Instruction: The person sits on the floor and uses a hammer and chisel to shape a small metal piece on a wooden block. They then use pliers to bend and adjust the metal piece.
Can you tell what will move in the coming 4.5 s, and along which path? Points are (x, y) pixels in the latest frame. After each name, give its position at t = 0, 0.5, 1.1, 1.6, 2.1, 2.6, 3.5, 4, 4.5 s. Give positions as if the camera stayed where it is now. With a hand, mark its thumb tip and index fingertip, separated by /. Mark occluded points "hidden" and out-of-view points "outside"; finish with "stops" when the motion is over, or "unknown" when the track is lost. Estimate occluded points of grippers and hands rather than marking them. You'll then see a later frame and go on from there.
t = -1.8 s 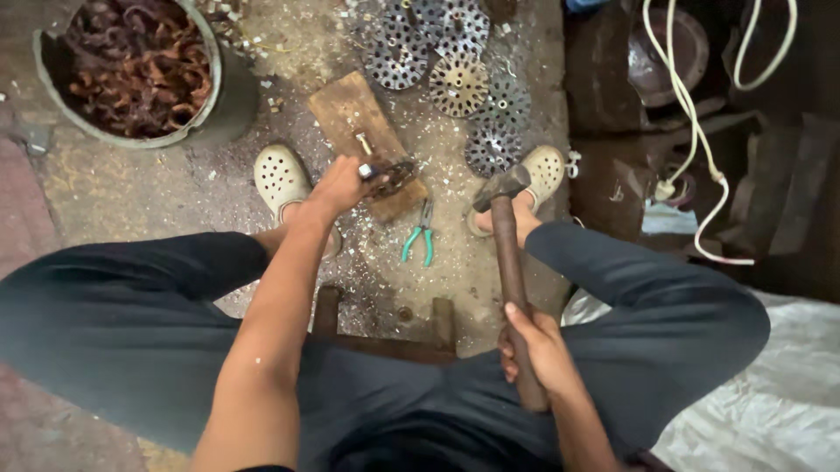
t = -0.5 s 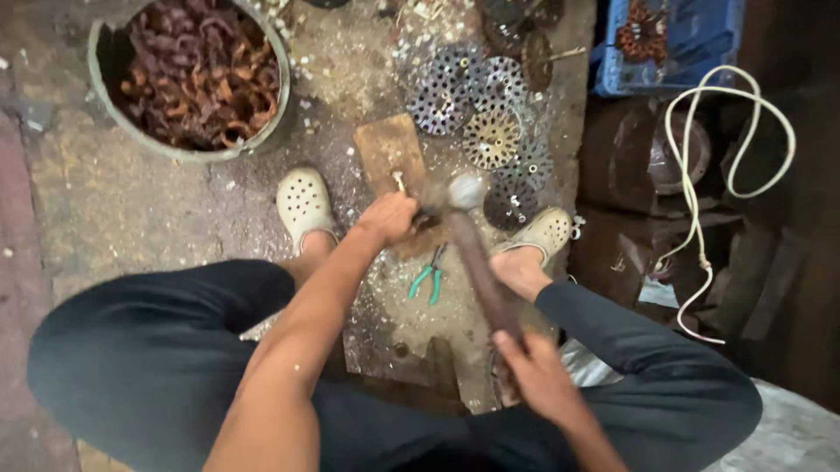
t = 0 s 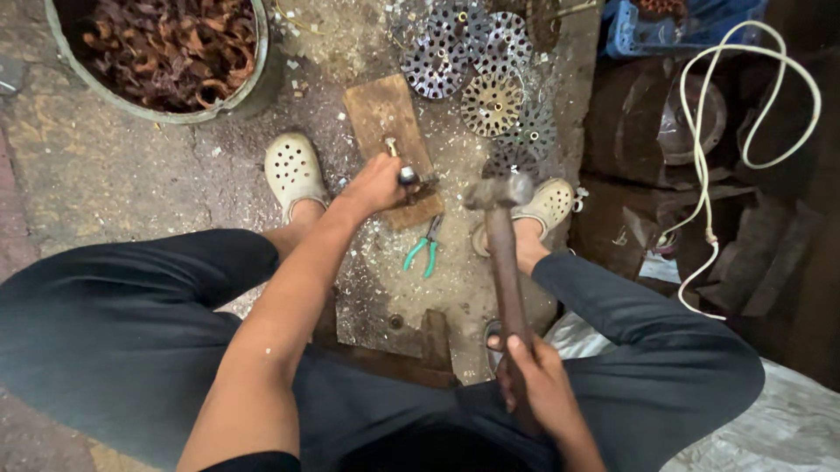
wooden-handled hammer: (507, 273) (504, 276) (466, 238) (479, 219) (529, 204) (542, 194) (492, 221) (498, 236) (464, 268)
blue-handled chisel: (407, 178) (408, 180) (419, 192) (413, 194) (413, 198) (410, 186) (418, 184) (410, 184) (395, 198)
left hand: (411, 187)/(400, 178) (411, 194)/(401, 187) (407, 196)/(401, 191) (405, 203)/(405, 194) (404, 205)/(403, 202) (402, 202)/(399, 190) (406, 205)/(403, 194) (391, 195)/(388, 179) (383, 192)/(381, 177)
right hand: (511, 339)/(494, 343) (509, 336)/(495, 345) (485, 308)/(486, 316) (498, 320)/(492, 330) (504, 329)/(496, 332) (543, 321)/(529, 328) (505, 310)/(503, 324) (516, 320)/(508, 330) (477, 303)/(479, 326)

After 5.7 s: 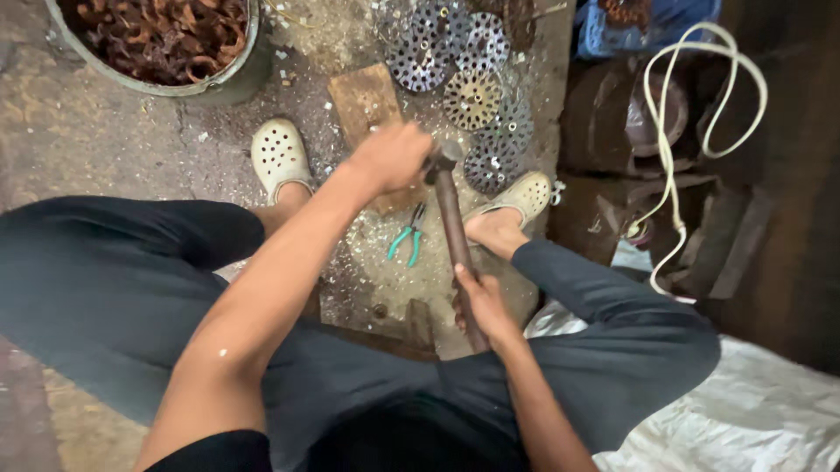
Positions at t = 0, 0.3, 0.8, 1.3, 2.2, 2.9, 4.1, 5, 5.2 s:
wooden-handled hammer: (454, 229) (462, 236) (461, 242) (456, 242) (462, 243) (469, 243) (471, 233) (495, 272) (490, 259)
blue-handled chisel: hidden hidden (368, 157) (384, 146) (397, 170) (401, 161) (406, 169) (395, 129) (390, 151)
round metal motor stator with shaft: (397, 177) (397, 177) (397, 177) (397, 177) (397, 177) (397, 177) (397, 177) (387, 167) (374, 167)
left hand: (419, 167)/(412, 157) (365, 119)/(357, 99) (356, 167)/(357, 147) (394, 153)/(383, 147) (406, 173)/(395, 157) (406, 173)/(405, 157) (410, 178)/(402, 163) (398, 133)/(392, 121) (388, 147)/(379, 137)
right hand: (460, 265)/(456, 289) (467, 260)/(460, 284) (473, 254)/(458, 278) (469, 255)/(455, 279) (473, 253)/(457, 276) (475, 255)/(461, 277) (464, 297)/(455, 300) (503, 295)/(486, 317) (499, 290)/(480, 310)

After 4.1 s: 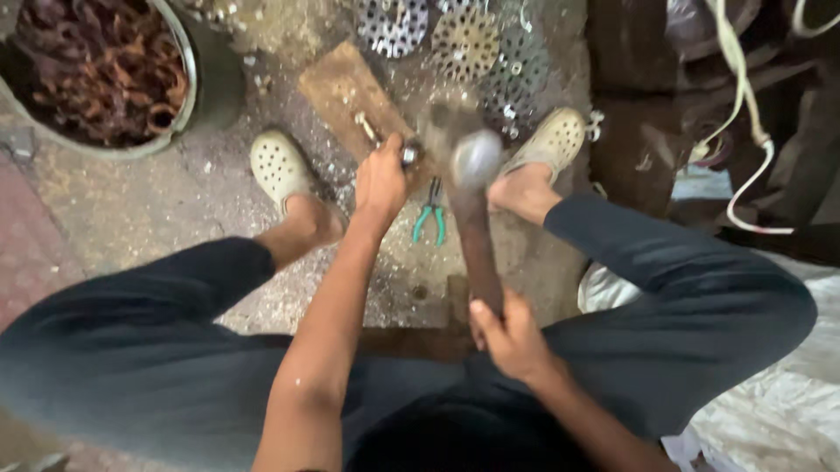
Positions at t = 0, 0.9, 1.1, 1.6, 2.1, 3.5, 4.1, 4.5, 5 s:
wooden-handled hammer: (474, 223) (517, 257) (509, 243) (517, 242) (516, 247) (529, 253) (530, 253) (529, 249) (512, 231)
blue-handled chisel: (407, 155) (386, 114) (397, 133) (369, 143) (364, 144) (344, 124) (368, 132) (373, 139) (373, 139)
round metal motor stator with shaft: (409, 160) (392, 153) (386, 151) (387, 147) (384, 150) (390, 152) (399, 155) stops
left hand: (413, 164)/(401, 150) (389, 117)/(382, 106) (393, 129)/(383, 120) (369, 150)/(366, 131) (363, 157)/(360, 136) (353, 125)/(342, 123) (376, 141)/(359, 115) (381, 147)/(376, 130) (389, 146)/(381, 136)
right hand: (472, 298)/(468, 299) (528, 283)/(513, 308) (522, 278)/(505, 301) (526, 267)/(507, 291) (529, 270)/(510, 292) (535, 270)/(519, 289) (539, 271)/(522, 289) (538, 270)/(523, 288) (516, 291)/(514, 305)

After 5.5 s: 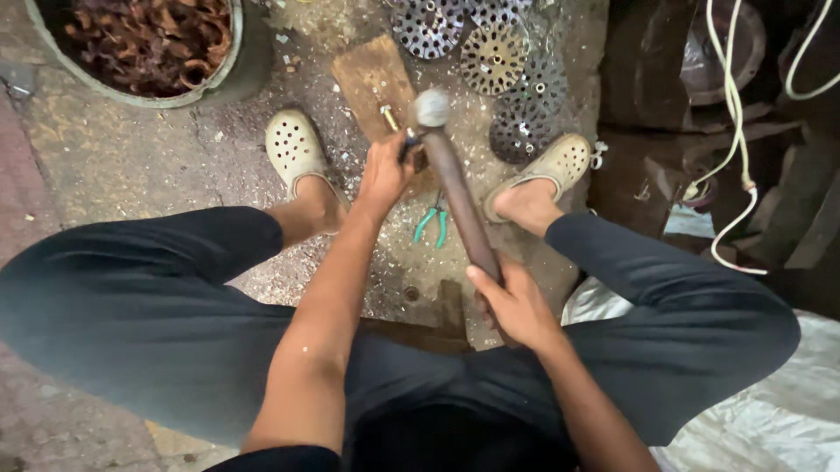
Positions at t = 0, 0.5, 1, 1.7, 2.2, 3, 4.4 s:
wooden-handled hammer: (458, 199) (448, 197) (459, 193) (520, 155) (517, 184) (487, 160) (501, 200)
blue-handled chisel: (408, 142) (409, 152) (415, 152) (408, 151) (404, 159) (407, 151) (411, 160)
left hand: (410, 149)/(409, 137) (410, 155)/(411, 143) (417, 159)/(413, 148) (403, 166)/(406, 146) (402, 167)/(403, 152) (406, 172)/(409, 148) (409, 182)/(406, 145)
right hand: (472, 272)/(474, 273) (463, 263)/(467, 277) (478, 264)/(483, 257) (494, 273)/(483, 279) (521, 286)/(505, 301) (494, 270)/(488, 285) (501, 288)/(498, 298)

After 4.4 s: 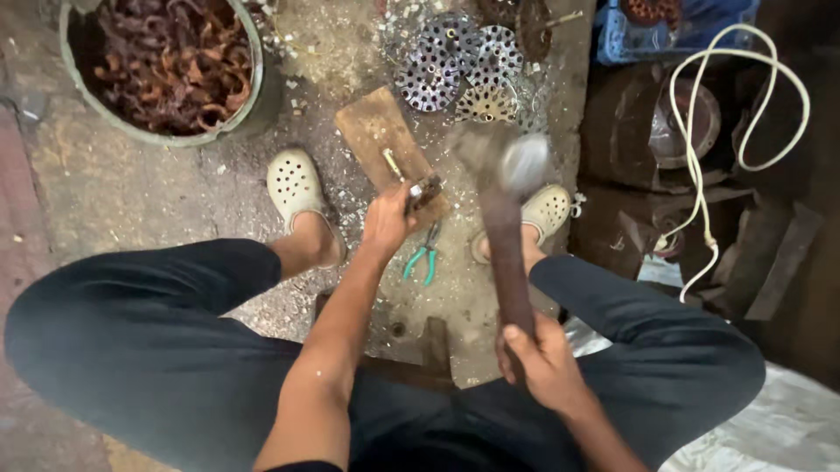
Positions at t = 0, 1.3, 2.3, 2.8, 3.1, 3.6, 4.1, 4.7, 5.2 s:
wooden-handled hammer: (505, 243) (494, 266) (450, 235) (452, 235) (441, 238) (450, 238) (491, 233) (468, 245) (465, 235)
blue-handled chisel: (413, 197) (404, 187) (402, 183) (416, 180) (408, 186) (411, 178) (413, 174) (402, 193) (401, 186)
left hand: (410, 217)/(410, 183) (394, 210)/(397, 183) (396, 197)/(398, 173) (422, 186)/(413, 172) (419, 186)/(410, 175) (416, 182)/(409, 170) (421, 179)/(415, 167) (416, 187)/(410, 176) (416, 188)/(402, 177)
right hand: (505, 325)/(500, 334) (504, 327)/(497, 344) (458, 291)/(450, 306) (458, 274)/(457, 292) (446, 276)/(449, 293) (449, 271)/(452, 288) (490, 272)/(479, 291) (470, 278)/(463, 297) (466, 282)/(460, 302)

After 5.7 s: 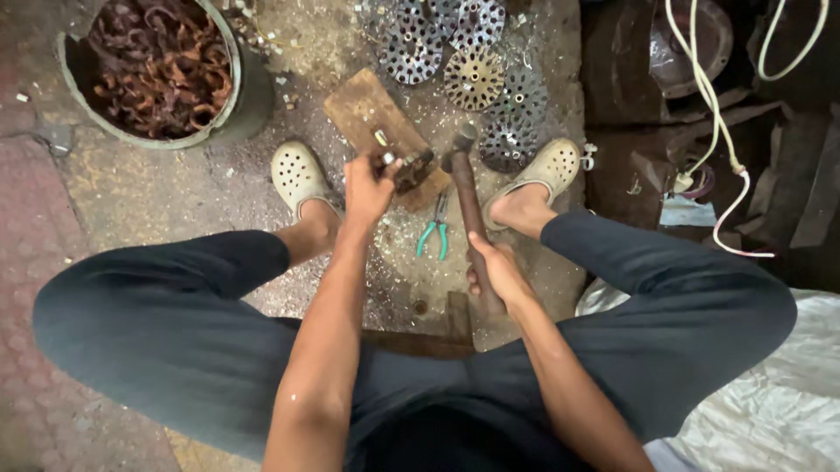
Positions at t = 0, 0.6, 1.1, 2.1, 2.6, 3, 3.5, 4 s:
wooden-handled hammer: (469, 206) (462, 230) (480, 207) (468, 228) (480, 221) (483, 213) (487, 213) (487, 171)
blue-handled chisel: (385, 161) (381, 156) (372, 147) (388, 135) (415, 145) (388, 147) (374, 156) (397, 228)
left hand: (399, 160)/(390, 153) (397, 156)/(385, 150) (367, 135)/(355, 132) (401, 133)/(397, 128) (410, 148)/(404, 135) (392, 157)/(389, 139) (395, 164)/(386, 151) (388, 212)/(394, 213)
right hand: (473, 235)/(470, 258) (464, 249)/(463, 272) (484, 235)/(477, 257) (470, 240)/(463, 252) (474, 233)/(470, 241) (476, 228)/(473, 234) (479, 226)/(477, 231) (480, 225)/(487, 224)

